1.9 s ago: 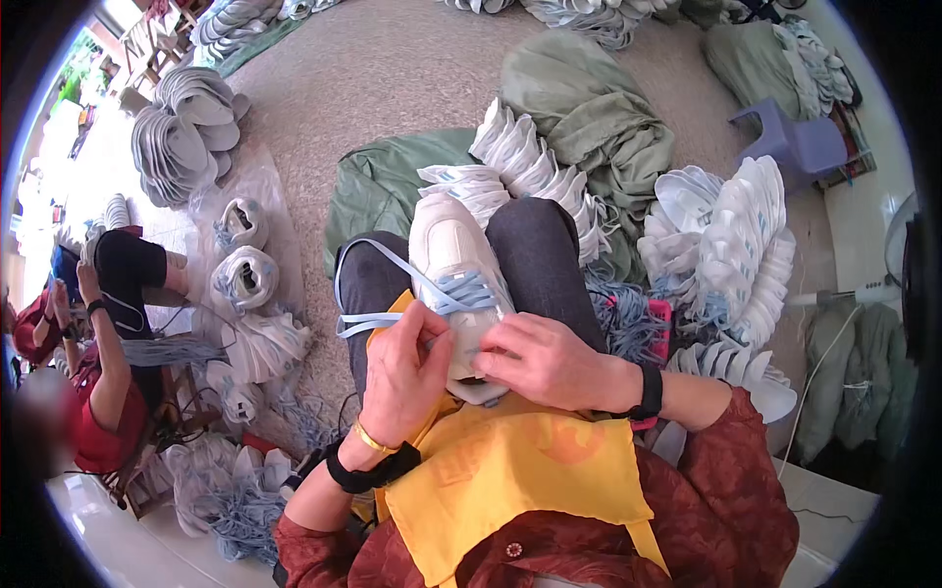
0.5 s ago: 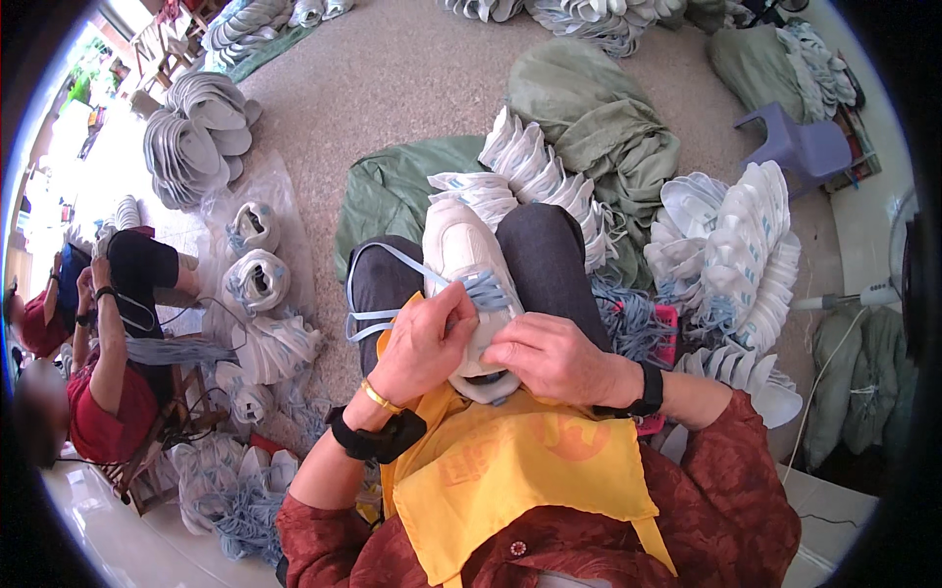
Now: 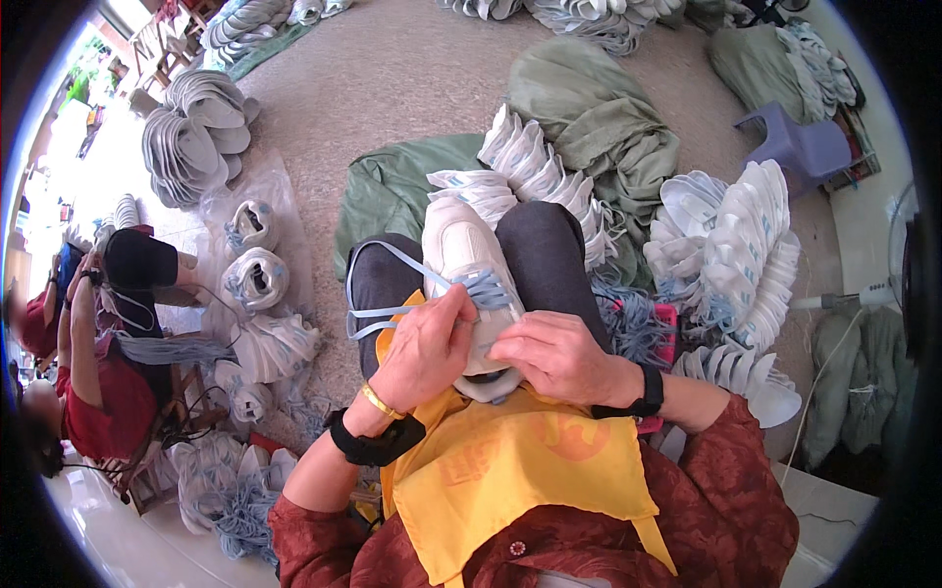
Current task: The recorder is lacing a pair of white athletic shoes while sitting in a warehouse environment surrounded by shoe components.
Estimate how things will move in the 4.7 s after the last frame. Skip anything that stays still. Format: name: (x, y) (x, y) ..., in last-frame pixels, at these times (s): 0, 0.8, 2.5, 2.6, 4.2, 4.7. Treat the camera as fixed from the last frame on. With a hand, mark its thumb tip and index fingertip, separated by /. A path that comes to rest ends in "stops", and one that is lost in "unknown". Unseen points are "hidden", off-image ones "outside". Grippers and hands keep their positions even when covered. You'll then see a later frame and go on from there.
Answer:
left hand: (469, 320)/(465, 317) (475, 314)/(472, 311) (294, 292)/(291, 287) (301, 295)/(298, 289) (456, 338)/(447, 328) (431, 382)/(424, 380)
right hand: (510, 361)/(500, 352) (507, 324)/(505, 313) (520, 274)/(518, 286) (533, 269)/(530, 280) (484, 339)/(468, 319) (529, 304)/(520, 295)

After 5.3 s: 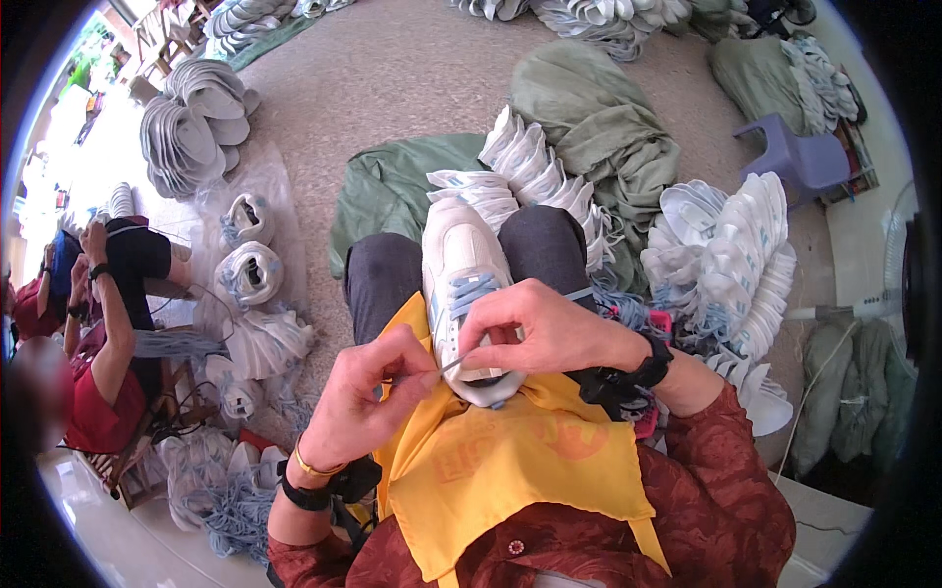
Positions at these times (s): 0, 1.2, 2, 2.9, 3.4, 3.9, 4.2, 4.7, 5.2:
left hand: (430, 378)/(423, 377) (467, 351)/(460, 346) (462, 346)/(454, 341) (471, 342)/(462, 331) stops
right hand: (472, 362)/(466, 345) (555, 275)/(553, 261) (509, 323)/(516, 314) (506, 303)/(514, 299) (505, 305)/(515, 298) (499, 297)/(512, 291) (506, 311)/(517, 308) stops

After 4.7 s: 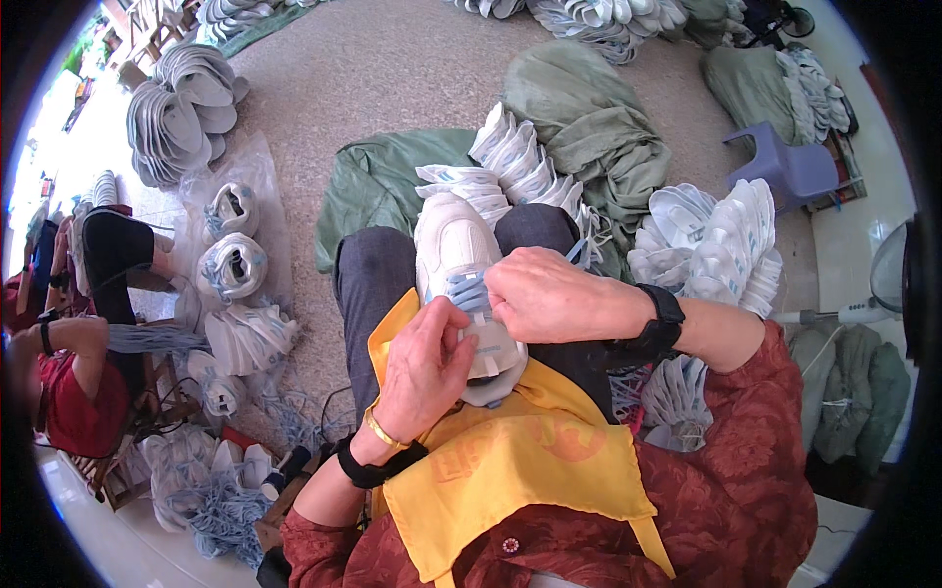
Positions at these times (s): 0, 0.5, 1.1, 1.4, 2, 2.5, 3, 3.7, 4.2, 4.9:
left hand: (468, 341)/(459, 327) (468, 342)/(458, 328) (469, 338)/(461, 327) (468, 337)/(458, 327) (462, 332)/(455, 322) (459, 325)/(454, 317) (459, 321)/(451, 313) (392, 322)/(386, 315) (220, 377)/(212, 373) (376, 358)/(375, 342)
right hand: (500, 303)/(509, 300) (504, 303)/(514, 302) (505, 311)/(509, 308) (501, 313)/(503, 307) (496, 314)/(503, 310) (494, 311)/(500, 303) (503, 316)/(505, 302) (517, 316)/(521, 306) (518, 333)/(513, 312) (531, 307)/(529, 298)

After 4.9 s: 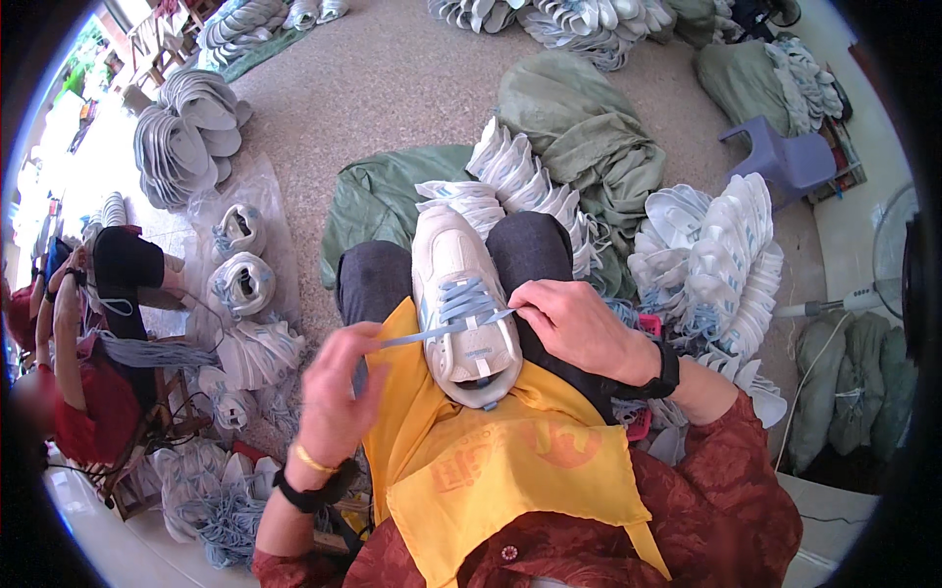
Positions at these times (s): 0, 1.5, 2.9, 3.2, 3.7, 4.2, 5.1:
left hand: (375, 365)/(372, 349) (216, 383)/(210, 383) (177, 360)/(170, 365) (180, 348)/(173, 350) (208, 331)/(209, 331) (431, 355)/(418, 358) (439, 333)/(430, 331)
right hand: (522, 311)/(520, 303) (660, 266)/(655, 260) (703, 246)/(699, 244) (701, 250)/(701, 254) (651, 222)/(643, 232) (520, 304)/(509, 303) (520, 302)/(507, 297)

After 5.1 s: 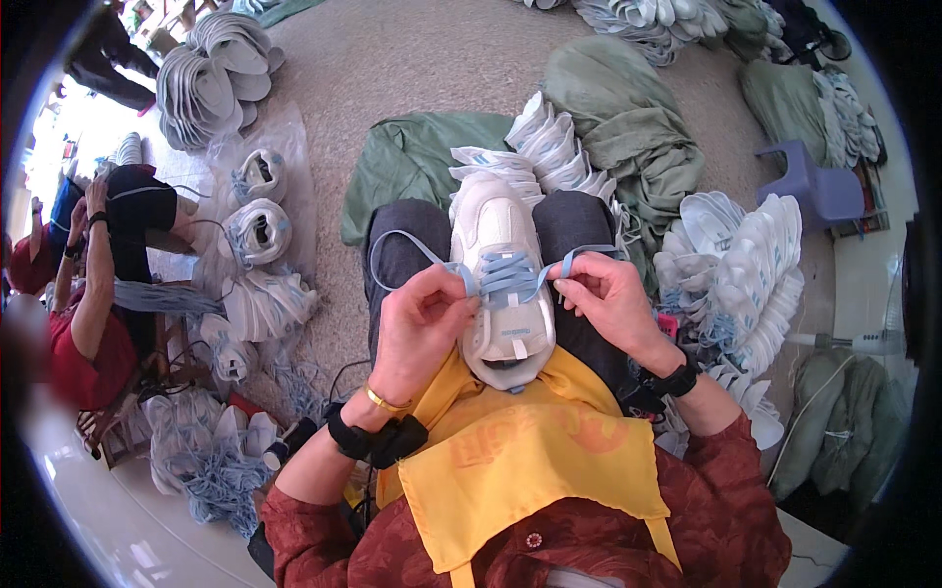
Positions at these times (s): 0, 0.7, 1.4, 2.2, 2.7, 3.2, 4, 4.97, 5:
white athletic shoe: (500, 281) (495, 281) (494, 281) (497, 280) (499, 277) (502, 275) (499, 265) (514, 267) (514, 266)
left hand: (471, 304)/(463, 301) (462, 301)/(454, 300) (460, 303)/(446, 305) (465, 302)/(460, 300) (488, 324)/(474, 302) (484, 322)/(477, 300) (480, 317)/(470, 300) (509, 331)/(516, 311) (515, 340)/(523, 320)
right hand: (559, 283)/(546, 276) (554, 284)/(553, 277) (546, 293)/(547, 290) (537, 309)/(551, 297) (550, 310)/(548, 298) (550, 307)/(545, 299) (486, 312)/(493, 305) (598, 356)/(599, 357) (592, 360)/(588, 362)

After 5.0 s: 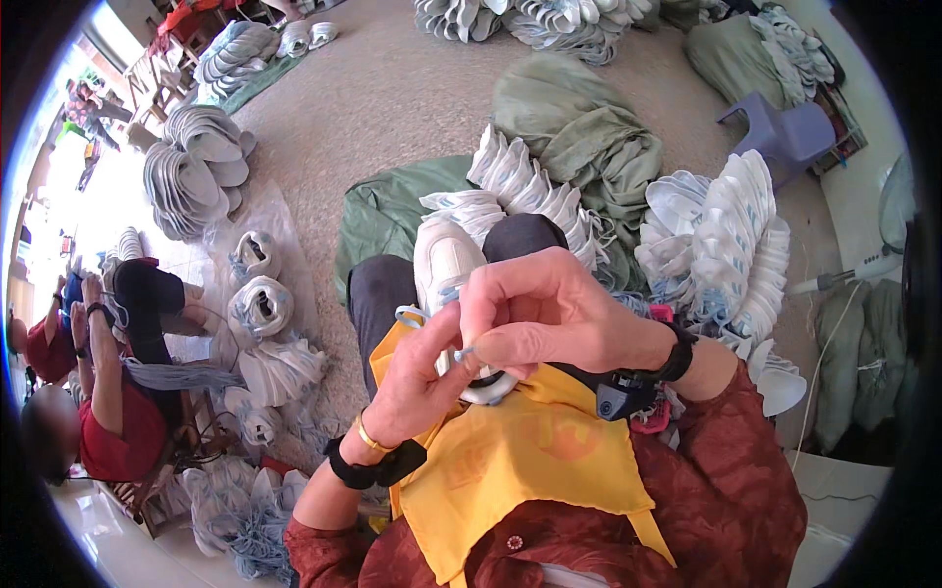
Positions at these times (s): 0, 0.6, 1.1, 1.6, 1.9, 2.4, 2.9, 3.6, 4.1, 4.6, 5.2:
light blue shoelace: (449, 298) (464, 315) (463, 314) (460, 309) (463, 310) stops
left hand: (472, 357)/(473, 338) (343, 394)/(344, 392) (422, 354)/(420, 346) (433, 349)/(427, 341) (433, 346)/(424, 332) (418, 324)/(416, 318) (433, 349)/(420, 349) (425, 341)/(411, 348) (420, 345)/(408, 339) (412, 339)/(400, 332) (418, 361)/(395, 345)
right hand: (482, 354)/(488, 357) (657, 290)/(662, 305) (507, 317)/(508, 308) (491, 319)/(490, 309) (509, 309)/(503, 291) (516, 304)/(513, 296) (512, 302)/(504, 290) (524, 317)/(519, 307) (522, 305)/(513, 290) (544, 302)/(543, 288) (530, 333)/(515, 312)

